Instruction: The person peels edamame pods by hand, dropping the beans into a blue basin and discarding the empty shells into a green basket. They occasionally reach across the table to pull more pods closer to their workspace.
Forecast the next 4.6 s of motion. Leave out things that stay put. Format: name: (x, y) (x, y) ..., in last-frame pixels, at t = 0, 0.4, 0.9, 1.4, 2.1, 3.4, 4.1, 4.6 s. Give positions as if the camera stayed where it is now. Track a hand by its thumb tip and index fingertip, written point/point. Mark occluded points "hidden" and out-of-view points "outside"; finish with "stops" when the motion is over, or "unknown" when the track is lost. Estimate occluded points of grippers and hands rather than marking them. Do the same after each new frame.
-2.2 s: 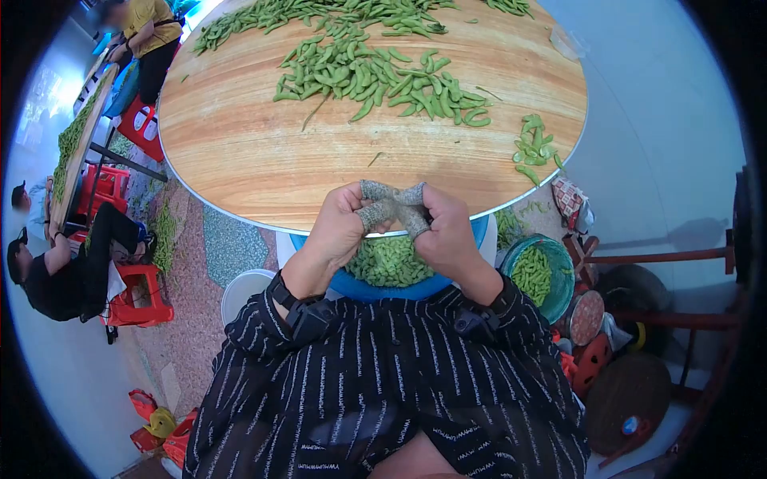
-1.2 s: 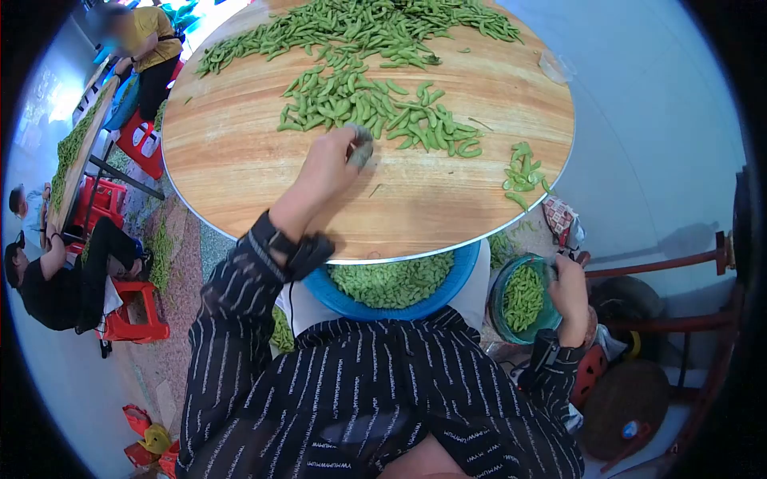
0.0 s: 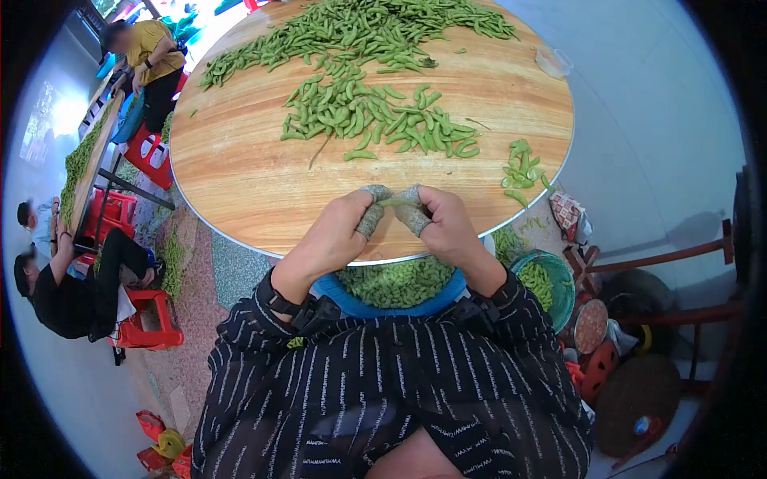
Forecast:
green edamame pod: (360, 154) (360, 154) (360, 154) (360, 154) (360, 154) (360, 154) (382, 181) (395, 205)
left hand: (378, 213)/(386, 193) (382, 228)/(376, 209) (374, 236)/(377, 217) (382, 240)/(385, 224) (375, 223)/(380, 223) (382, 271)/(402, 256) (372, 201)/(373, 199) (381, 225)/(382, 216)
right hand: (405, 213)/(398, 208) (412, 221)/(404, 217) (400, 227)/(398, 223) (396, 230)/(392, 226) (389, 231)/(385, 227) (534, 263)/(535, 255) (411, 210)/(400, 198) (401, 216)/(398, 215)

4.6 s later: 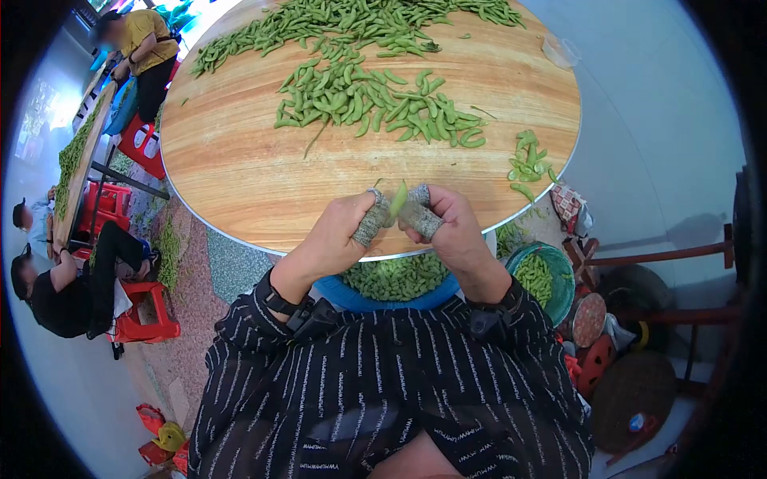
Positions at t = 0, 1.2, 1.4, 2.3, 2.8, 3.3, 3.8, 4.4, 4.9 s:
green edamame pod: (398, 201) (387, 213) (387, 207) hidden hidden hidden hidden hidden hidden
green edamame pod: hidden hidden hidden hidden hidden (397, 191) (397, 207) (399, 217) (390, 217)
left hand: (382, 222)/(383, 212) (393, 219)/(393, 216) (385, 206)/(386, 215) (397, 235)/(407, 229) (354, 135)/(357, 126) (384, 199)/(388, 195) (388, 221)/(383, 220) (397, 241)/(389, 216) (379, 227)/(377, 219)
right hand: (404, 213)/(400, 211) (401, 228)/(398, 225) (398, 228)/(398, 225) (523, 256)/(520, 249) (494, 230)/(496, 219) (413, 204)/(402, 191) (406, 214)/(403, 211) (408, 223)/(405, 219) (397, 226)/(396, 224)

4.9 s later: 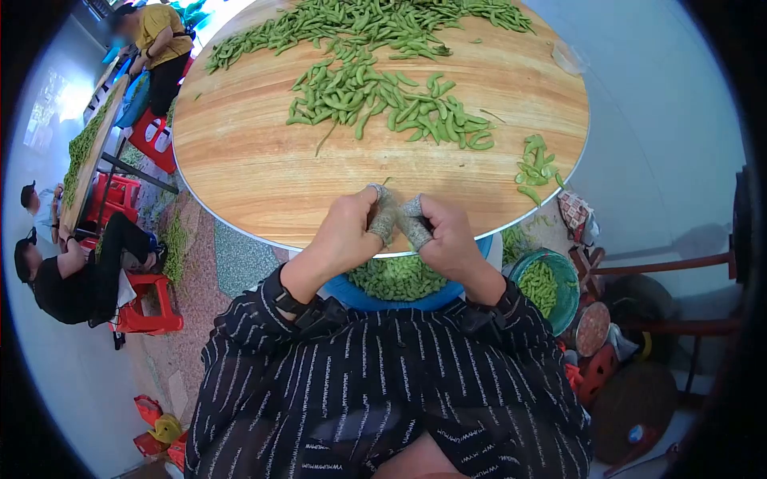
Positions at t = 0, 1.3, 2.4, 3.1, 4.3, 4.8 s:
green edamame pod: hidden hidden (392, 197) (404, 206) (409, 208) (413, 206)
left hand: (386, 223)/(385, 216) (297, 125)/(297, 130) (375, 200)/(386, 197) (388, 219)/(399, 209) (409, 235)/(399, 224) (402, 227)/(396, 223)
right hand: (404, 222)/(404, 220) (427, 207)/(420, 197) (430, 200)/(424, 194) (413, 215)/(406, 213) (415, 218)/(410, 216) (420, 212)/(414, 206)

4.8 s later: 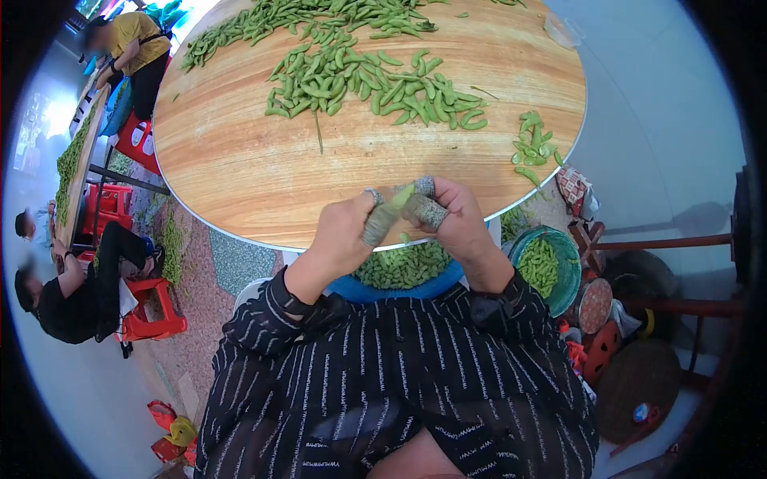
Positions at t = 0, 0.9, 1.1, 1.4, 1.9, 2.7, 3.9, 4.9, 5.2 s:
green edamame pod: (401, 198) (385, 192) (380, 194) (370, 200) (420, 186) (497, 166) stops
green edamame pod: hidden hidden hidden hidden hidden hidden (396, 139) (413, 192) (410, 187)
left hand: (391, 220)/(385, 215) (386, 205)/(378, 206) (379, 199)/(380, 195) (373, 201)/(378, 190) (363, 167)/(364, 157) (375, 113)/(376, 102) (396, 154)/(400, 153) (404, 217)/(407, 197) (395, 217)/(395, 187)
right hand: (410, 204)/(402, 197) (390, 209)/(389, 209) (396, 208)/(400, 203) (390, 210)/(389, 205) (502, 176)/(500, 164) (421, 179)/(416, 154) (434, 185)/(428, 158) (427, 196)/(421, 183) (418, 201)/(412, 193)

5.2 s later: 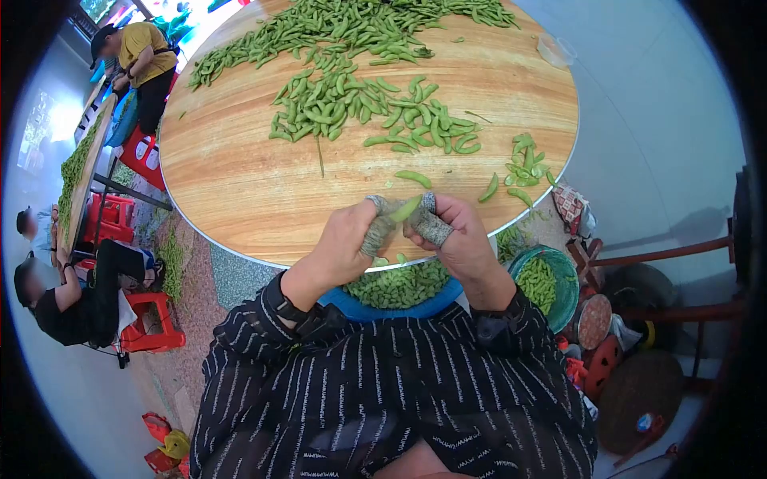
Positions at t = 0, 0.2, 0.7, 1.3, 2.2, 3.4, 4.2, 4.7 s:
green edamame pod: (405, 210) (396, 208) (398, 202) (391, 206) (388, 211) (385, 218) (447, 211) (447, 211)
left hand: (391, 238)/(392, 210) (387, 224)/(383, 208) (385, 228)/(384, 215) (375, 214)/(384, 230) (382, 233)/(371, 225) (368, 224)/(379, 217) (377, 231)/(382, 220) (381, 246)/(377, 223)
right hand: (412, 222)/(406, 215) (405, 219)/(397, 212) (407, 213)/(399, 207) (398, 219)/(389, 206) (383, 224)/(378, 213) (388, 231)/(385, 223) (398, 244)/(387, 229) (403, 243)/(402, 232)

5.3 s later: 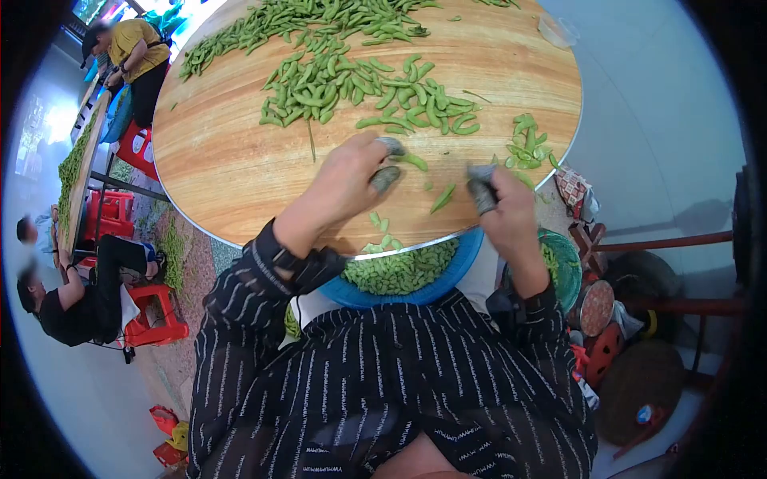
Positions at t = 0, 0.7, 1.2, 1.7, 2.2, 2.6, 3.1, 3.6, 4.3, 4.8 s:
green edamame pod: (411, 159) (400, 181) (398, 192) (407, 188) (402, 193) (405, 195) (390, 199) (392, 192) (363, 196) (377, 197)
left hand: (393, 171)/(394, 154) (391, 200)/(386, 204) (388, 212)/(385, 207) (397, 206)/(401, 205) (388, 213)/(385, 207) (394, 218)/(388, 207) (384, 214)/(385, 203) (381, 209)/(376, 215) (371, 195)/(375, 198) (365, 216)/(364, 198)
right hand: (485, 185)/(484, 172) (414, 204)/(407, 199) (408, 206)/(400, 200) (424, 196)/(420, 177) (411, 210)/(404, 204) (409, 210)/(402, 196) (395, 215)/(386, 205) (400, 204)/(395, 197) (387, 214)/(384, 213) (402, 214)/(402, 208)

